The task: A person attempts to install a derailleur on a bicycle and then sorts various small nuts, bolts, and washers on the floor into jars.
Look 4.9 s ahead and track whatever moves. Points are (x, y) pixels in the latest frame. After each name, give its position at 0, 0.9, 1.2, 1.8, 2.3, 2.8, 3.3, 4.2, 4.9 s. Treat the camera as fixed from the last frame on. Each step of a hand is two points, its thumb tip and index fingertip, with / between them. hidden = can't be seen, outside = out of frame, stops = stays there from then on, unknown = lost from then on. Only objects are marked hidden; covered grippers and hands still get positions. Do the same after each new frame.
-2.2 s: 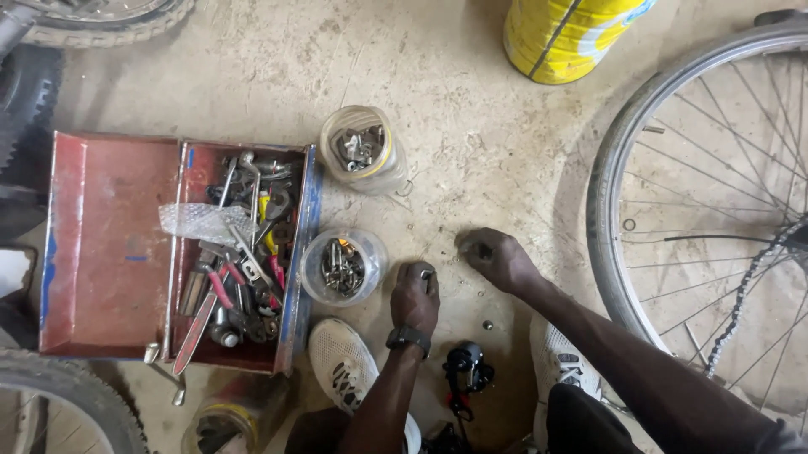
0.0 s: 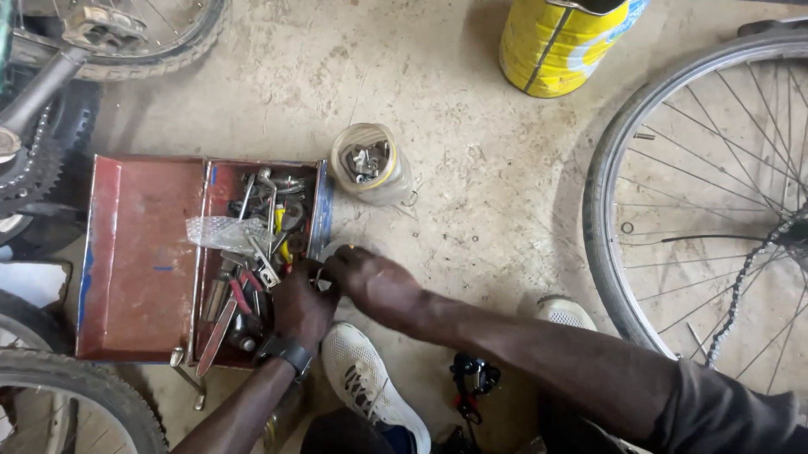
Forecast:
metal hex key: (318, 279) hidden hidden (439, 298) (471, 298) hidden hidden (298, 318) (192, 396)
small dark nut: (497, 334) (497, 334) (497, 334) (497, 334) (497, 334) (497, 334) (497, 334) (497, 334) (476, 351)
left hand: (335, 284)/(326, 277) (424, 275)/(420, 244) (434, 252)/(429, 241) (440, 299)/(438, 290) (473, 302)/(471, 295) (475, 303)/(473, 299) (476, 307)/(475, 300) (312, 324)/(319, 306) (223, 405)/(224, 384)
right hand: (355, 255)/(359, 252) (451, 249)/(451, 240) (461, 254)/(465, 246) (495, 287)/(500, 283) (493, 293)/(496, 284) (481, 252)/(481, 244) (485, 254)/(488, 249) (393, 253)/(384, 239) (481, 355)/(472, 352)

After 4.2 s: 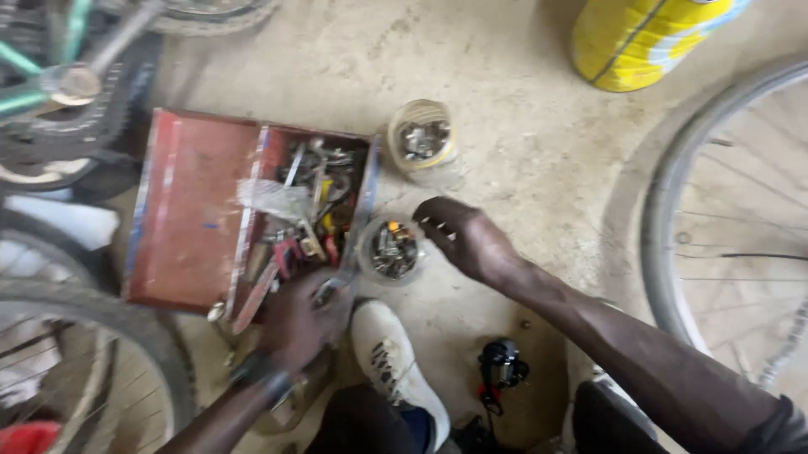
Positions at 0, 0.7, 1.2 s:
metal hex key: (327, 291) (223, 360) outside
small dark nut: (525, 324) (500, 337) hidden
left hand: (340, 298)/(348, 281) (253, 371)/(253, 351) outside
right hand: (427, 232)/(418, 217) (505, 341)/(495, 338) (507, 386)/(508, 366)

